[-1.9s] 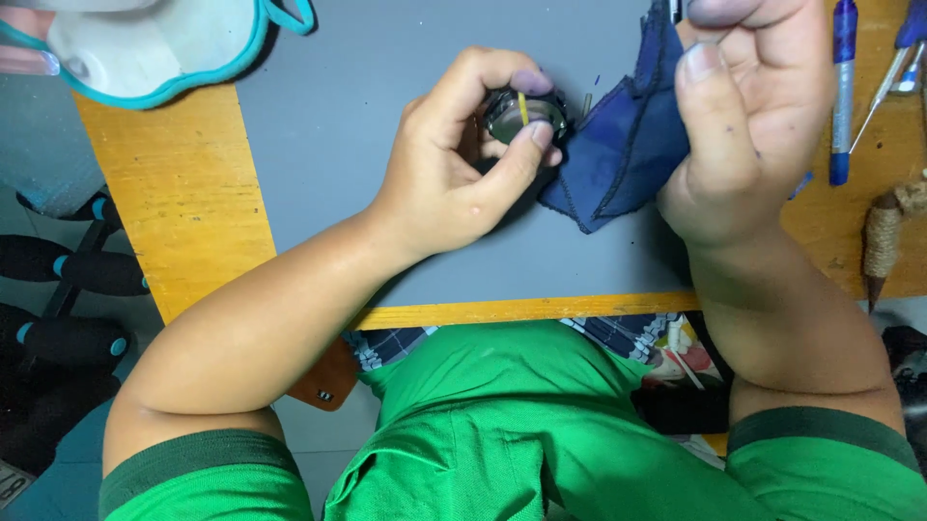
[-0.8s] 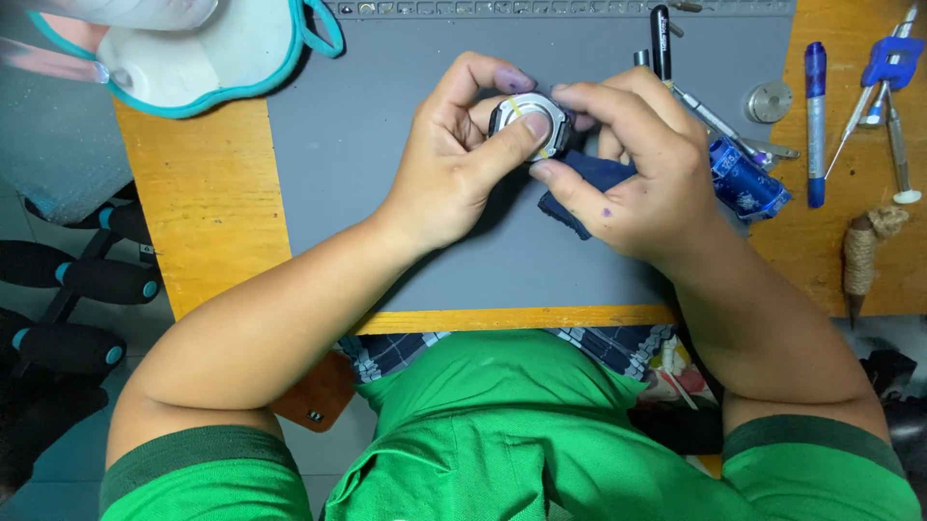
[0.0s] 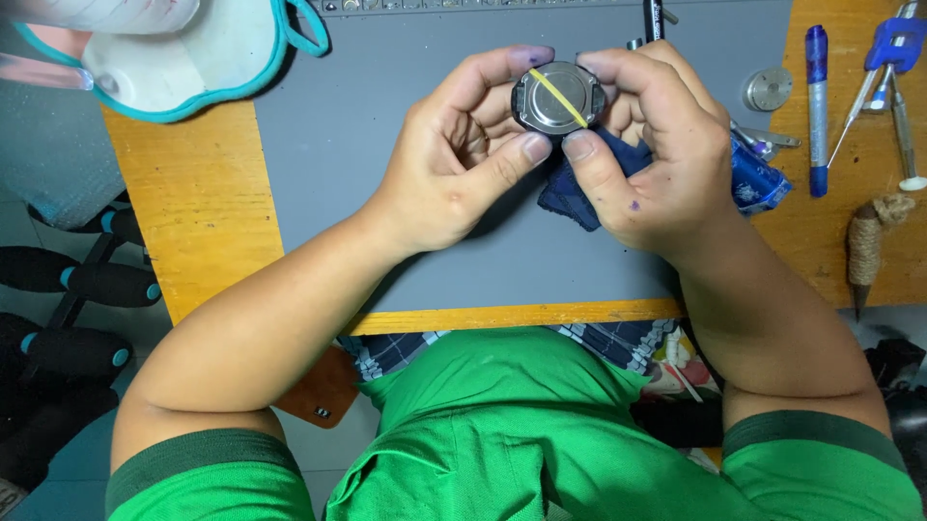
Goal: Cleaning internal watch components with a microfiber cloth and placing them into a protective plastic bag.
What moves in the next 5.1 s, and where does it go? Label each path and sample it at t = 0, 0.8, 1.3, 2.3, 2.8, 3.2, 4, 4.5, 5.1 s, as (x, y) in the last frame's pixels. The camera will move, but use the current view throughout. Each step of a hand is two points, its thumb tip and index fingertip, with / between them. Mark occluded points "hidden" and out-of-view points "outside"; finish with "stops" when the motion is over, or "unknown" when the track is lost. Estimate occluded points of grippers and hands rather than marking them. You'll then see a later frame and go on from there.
black watch case with yellow rubber band: (558, 98) (538, 117) (548, 124) (519, 176) (528, 112) (539, 96) (529, 102) (529, 93) (524, 93)
navy microfiber cloth: (587, 185) (642, 123) (634, 129) (614, 129) (610, 139) (614, 125) (606, 132) (608, 132) (604, 139)
left hand: (541, 147)/(543, 59) (514, 139)/(533, 99) (535, 142)/(548, 109) (492, 66)/(505, 41) (537, 153)/(543, 76) (546, 135)/(556, 67) (544, 143)/(552, 65) (540, 131)/(543, 54) (538, 132)/(540, 55)
right hand: (578, 126)/(589, 61) (705, 40)/(696, 13) (687, 55)/(674, 33) (615, 87)/(604, 72) (620, 95)/(603, 85) (579, 108)/(582, 86) (565, 109)/(563, 101) (567, 108)/(557, 89) (561, 111)/(554, 92)

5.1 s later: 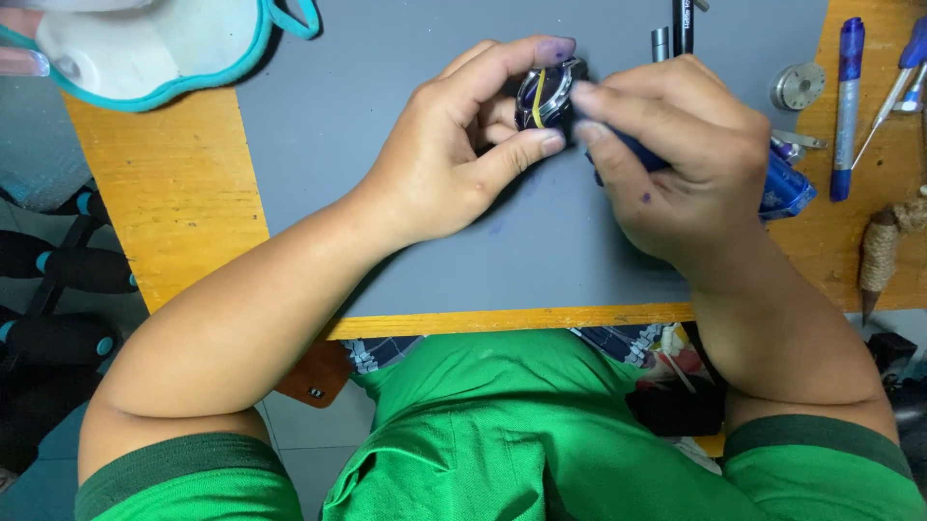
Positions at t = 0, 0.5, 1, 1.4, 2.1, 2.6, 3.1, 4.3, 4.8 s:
black watch case with yellow rubber band: (547, 97) (550, 98) (551, 101) (552, 108) (555, 108) (558, 114) (560, 118) (564, 152) (562, 159)
navy microfiber cloth: (634, 151) (637, 146) (638, 146) (633, 145) (642, 137) (626, 158) (623, 167) (661, 152) (697, 161)
left hand: (558, 137)/(565, 50) (559, 135)/(567, 50) (560, 139)/(570, 56) (559, 143)/(577, 61) (561, 145)/(578, 59) (559, 145)/(584, 65) (559, 148)/(585, 72) (552, 196)/(595, 142) outside
right hand: (587, 116)/(579, 94) (594, 107)/(584, 94) (590, 110)/(586, 101) (592, 109)/(589, 95) (595, 102)/(612, 91) (588, 116)/(620, 101) (592, 126)/(620, 100) (719, 53)/(704, 23) (797, 57)/(770, 48)

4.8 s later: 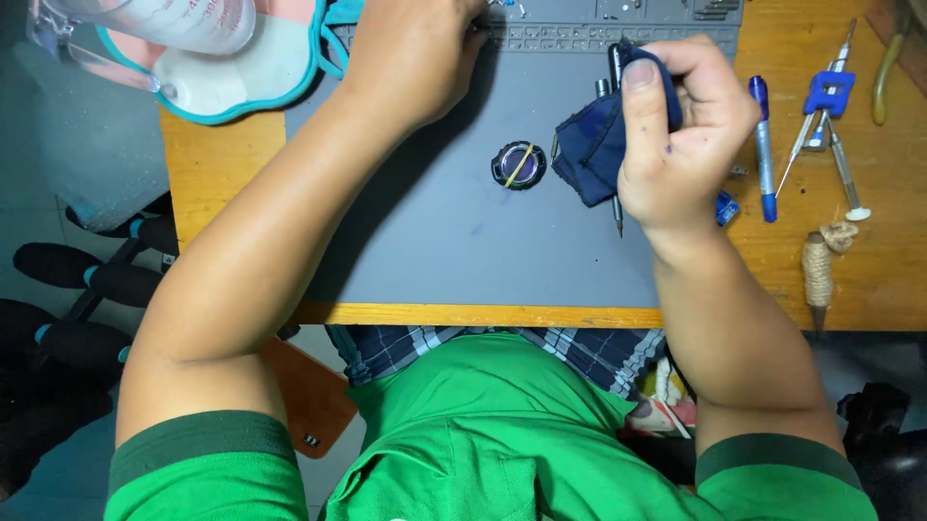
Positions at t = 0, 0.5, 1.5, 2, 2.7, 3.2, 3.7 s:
navy microfiber cloth: (597, 142) (588, 148) (566, 141) (568, 148) (576, 140) (576, 156) (575, 156)
right hand: (640, 64)/(634, 65) (619, 76)/(612, 79) (582, 87)/(561, 79) (555, 110)/(548, 81) (597, 84)/(593, 78) (562, 114)/(573, 93) (572, 113)/(594, 99)

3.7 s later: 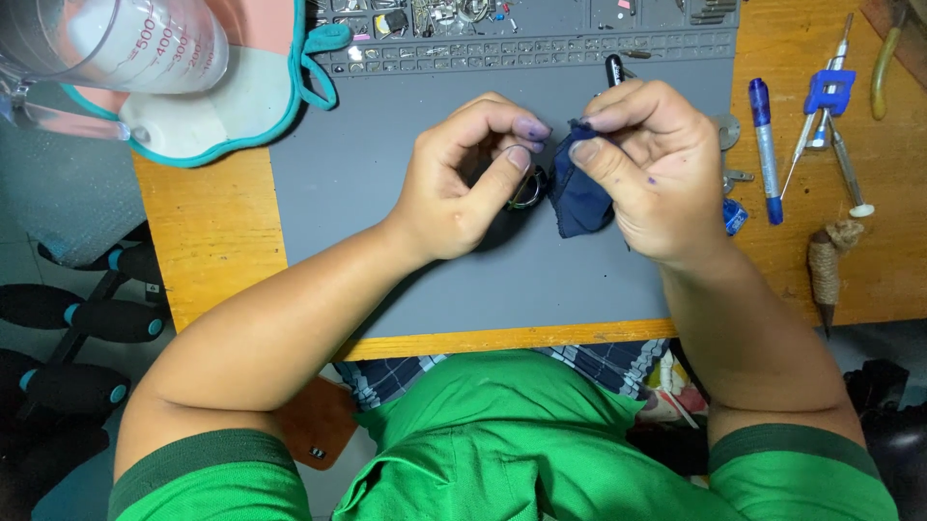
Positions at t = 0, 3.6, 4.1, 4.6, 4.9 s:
navy microfiber cloth: (581, 188) (560, 195) stops
left hand: (523, 148)/(540, 138) (513, 147)/(516, 150) (519, 152)/(515, 154) (530, 157)/(528, 140) (533, 159)/(525, 147)
right hand: (576, 144)/(598, 130) (871, 448)/(855, 441) (536, 153)/(534, 132) (559, 147)/(555, 141) (555, 147)/(547, 145)

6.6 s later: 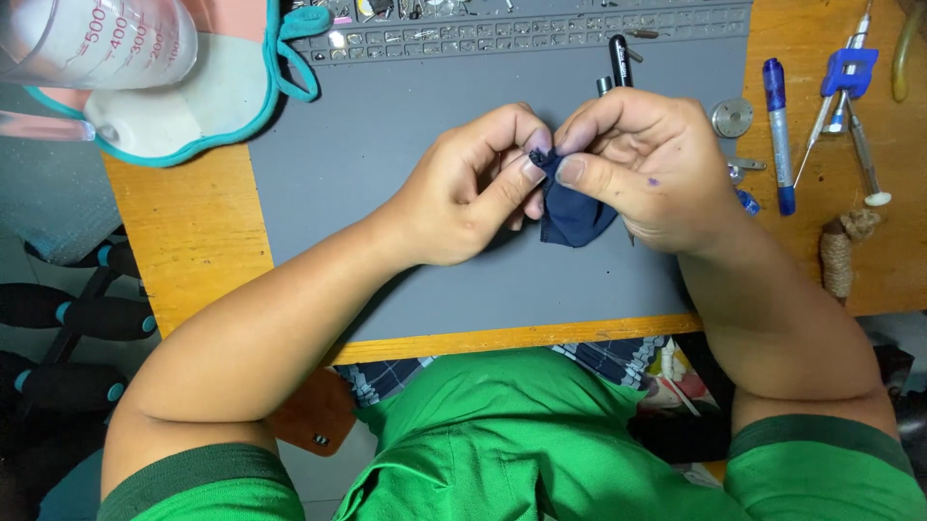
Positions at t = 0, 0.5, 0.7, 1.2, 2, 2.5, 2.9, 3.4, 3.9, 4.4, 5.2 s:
black watch case with yellow rubber band: hidden hidden hidden hidden (519, 183) (522, 176) (506, 146) (512, 157) (512, 157) (534, 194) (516, 159)
navy microfiber cloth: (574, 204) (576, 203) (575, 206) (584, 207) (590, 199) (594, 194) (577, 199) (578, 203) (581, 201) (579, 208) (579, 208)
tiny metal watch part: hidden hidden hidden hidden hidden (508, 111) (481, 84) (486, 91) (487, 91) (534, 133) hidden
left hand: (538, 162)/(537, 169) (538, 161)/(541, 167) (540, 162)/(538, 169) (540, 165)/(535, 174) (486, 99)/(483, 113) (503, 114)/(500, 125) (477, 86)/(479, 105) (485, 92)/(480, 116) (487, 91)/(481, 111) (527, 136)/(522, 142) (508, 98)/(530, 109)
right hand: (561, 170)/(566, 150) (558, 166)/(567, 150) (555, 169)/(564, 152) (561, 153)/(571, 137) (539, 199)/(536, 195) (549, 176)/(557, 174) (535, 178)/(534, 172) (535, 172)/(545, 176) (542, 168)/(551, 172) (569, 133)/(575, 112) (561, 148)/(551, 159)

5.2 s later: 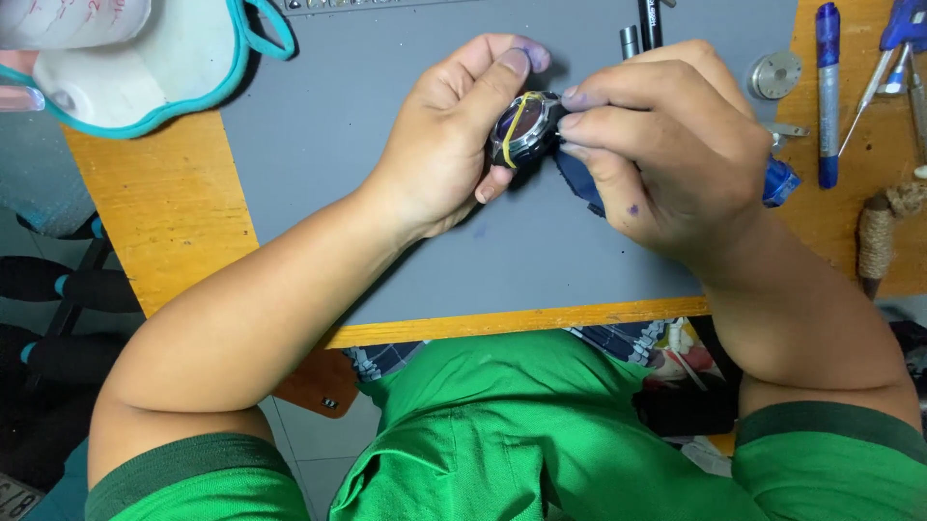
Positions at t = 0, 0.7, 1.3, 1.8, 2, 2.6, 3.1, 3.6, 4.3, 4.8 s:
black watch case with yellow rubber band: (527, 129) (523, 125) (519, 144) (577, 98) (581, 94) (573, 82) (564, 82) (566, 87) stops
left hand: (519, 53)/(545, 67) (520, 56)/(540, 77) (532, 88)/(559, 83) (568, 137)/(570, 40) (570, 137)/(570, 34) (564, 126)/(558, 19) (539, 92)/(539, 25) (543, 97)/(543, 30) stops
right hand: (582, 117)/(570, 130) (559, 111)/(555, 123) (532, 135)/(550, 113) (610, 89)/(617, 46) (616, 80)/(619, 45) (594, 117)/(615, 21) (568, 120)/(595, 27) (566, 124)/(599, 44) (566, 120)/(602, 44) (566, 118)/(604, 52)

